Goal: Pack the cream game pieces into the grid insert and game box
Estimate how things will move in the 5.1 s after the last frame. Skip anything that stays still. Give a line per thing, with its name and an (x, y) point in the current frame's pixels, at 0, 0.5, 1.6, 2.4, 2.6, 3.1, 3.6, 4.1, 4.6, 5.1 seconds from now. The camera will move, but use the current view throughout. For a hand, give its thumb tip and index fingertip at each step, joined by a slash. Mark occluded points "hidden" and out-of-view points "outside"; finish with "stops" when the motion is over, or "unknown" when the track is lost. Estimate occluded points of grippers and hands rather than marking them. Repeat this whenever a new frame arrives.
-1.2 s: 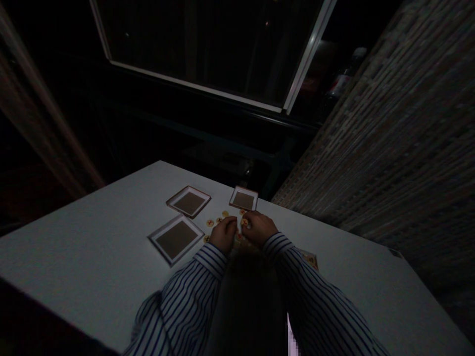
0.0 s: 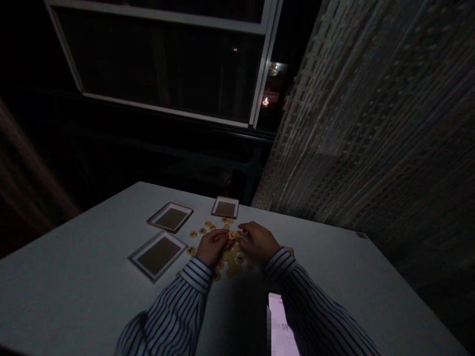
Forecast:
round cream game piece: (232, 235) (246, 235) (268, 226) (274, 230) (275, 230) (275, 231) (275, 231) (274, 232) stops
left hand: (229, 236)/(229, 232) (245, 235)/(244, 232) (268, 225)/(267, 223) (273, 230)/(272, 226) (274, 230)/(273, 228) (274, 231)/(274, 229) (275, 231)/(273, 230) (274, 231)/(273, 230) (275, 232)/(273, 231) (271, 234)/(271, 233)
right hand: (239, 238)/(238, 227) (258, 241)/(255, 232) (284, 233)/(279, 228) (281, 231)/(277, 227) (280, 232)/(275, 229) (280, 232)/(276, 230) (279, 234)/(274, 230) (275, 237)/(273, 230) stops

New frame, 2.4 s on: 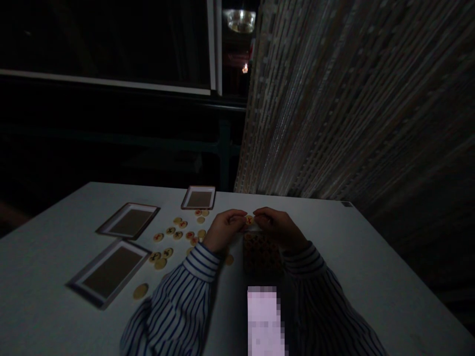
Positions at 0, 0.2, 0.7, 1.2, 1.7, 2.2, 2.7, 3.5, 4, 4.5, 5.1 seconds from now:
left hand: (247, 220)/(247, 215) (249, 220)/(249, 217) (248, 221)/(250, 218) (250, 221)/(250, 218) (249, 221)/(249, 219) (250, 222)/(249, 220) (247, 224)/(248, 222) (241, 225)/(244, 223) stops
right hand: (257, 219)/(253, 215) (256, 220)/(251, 217) (256, 221)/(252, 219) (254, 224)/(249, 220) (251, 228)/(248, 219) (250, 229)/(248, 221) (251, 230)/(249, 222) (260, 234)/(258, 230) (260, 234)/(260, 233) stops

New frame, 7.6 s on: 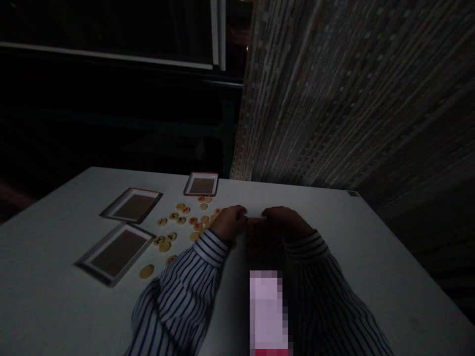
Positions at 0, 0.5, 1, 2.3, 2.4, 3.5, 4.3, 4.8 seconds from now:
left hand: (245, 216)/(248, 212) (249, 219)/(251, 215) (244, 250)/(248, 242) (247, 260)/(253, 251) (246, 260)/(253, 251) (247, 258)/(253, 251) (212, 224)/(216, 218) (188, 209)/(190, 200)
right hand: (267, 221)/(263, 215) (276, 223)/(273, 219) (284, 248)/(280, 232) (281, 255)/(275, 238) (281, 256)/(274, 238) (284, 253)/(279, 240) (267, 236)/(261, 229) (236, 217)/(234, 212)

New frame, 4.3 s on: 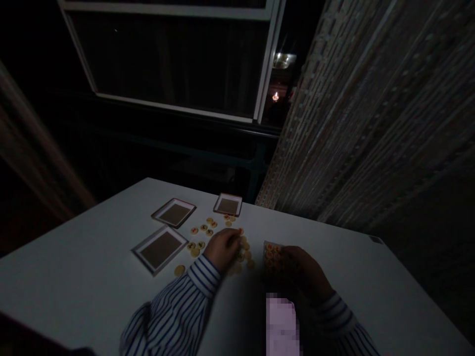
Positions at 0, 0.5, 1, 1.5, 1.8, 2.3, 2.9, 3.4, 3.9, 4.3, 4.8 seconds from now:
round cream game piece: hidden hidden hidden hidden hidden (217, 215) (227, 209) (241, 214) (252, 223) (257, 228) (277, 226)
left hand: (239, 239)/(242, 235) (217, 223)/(219, 216) (215, 226)/(217, 225) (216, 225)/(216, 225) (216, 224)/(216, 225) (219, 215)/(219, 216) (229, 211)/(229, 204) (242, 217)/(243, 210) (252, 227)/(256, 219) (258, 232)/(262, 224) (277, 231)/(280, 220)
right hand: (285, 259)/(280, 252) (259, 237)/(256, 233) (243, 236)/(241, 231) (242, 237)/(239, 232) (242, 238)/(239, 232) (245, 238)/(242, 231) (253, 235)/(250, 229) (267, 237)/(264, 229) (277, 239)/(274, 230) (284, 240)/(280, 230) (292, 236)/(287, 232)

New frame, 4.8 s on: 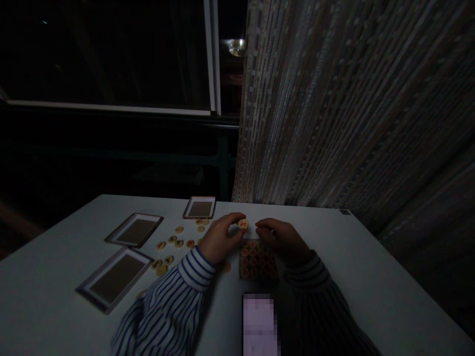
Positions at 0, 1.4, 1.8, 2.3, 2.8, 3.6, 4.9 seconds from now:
round cream game piece: (243, 223) (253, 227) (254, 230) (253, 226) (252, 226) (251, 224) (257, 232)
left hand: (243, 229)/(246, 217) (253, 229)/(253, 222) (252, 228)/(251, 224) (251, 227)/(250, 221) (251, 225)/(249, 221) (249, 225)/(249, 222) (245, 229)/(248, 226)

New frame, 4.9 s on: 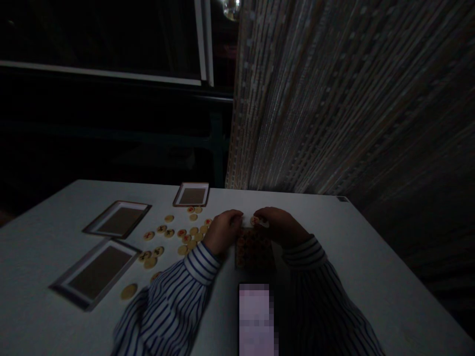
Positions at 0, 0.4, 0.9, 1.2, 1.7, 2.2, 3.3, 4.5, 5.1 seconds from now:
left hand: (241, 218)/(245, 215) (239, 225)/(242, 219) (239, 230)/(244, 223) (239, 230)/(243, 224) stops
right hand: (256, 223)/(254, 218) (261, 228)/(260, 225) (262, 231)/(261, 229) (261, 231)/(261, 229) (261, 231)/(260, 229) (262, 231)/(261, 230) (260, 233)/(259, 231) (261, 233)/(260, 231) (269, 227)/(266, 226)

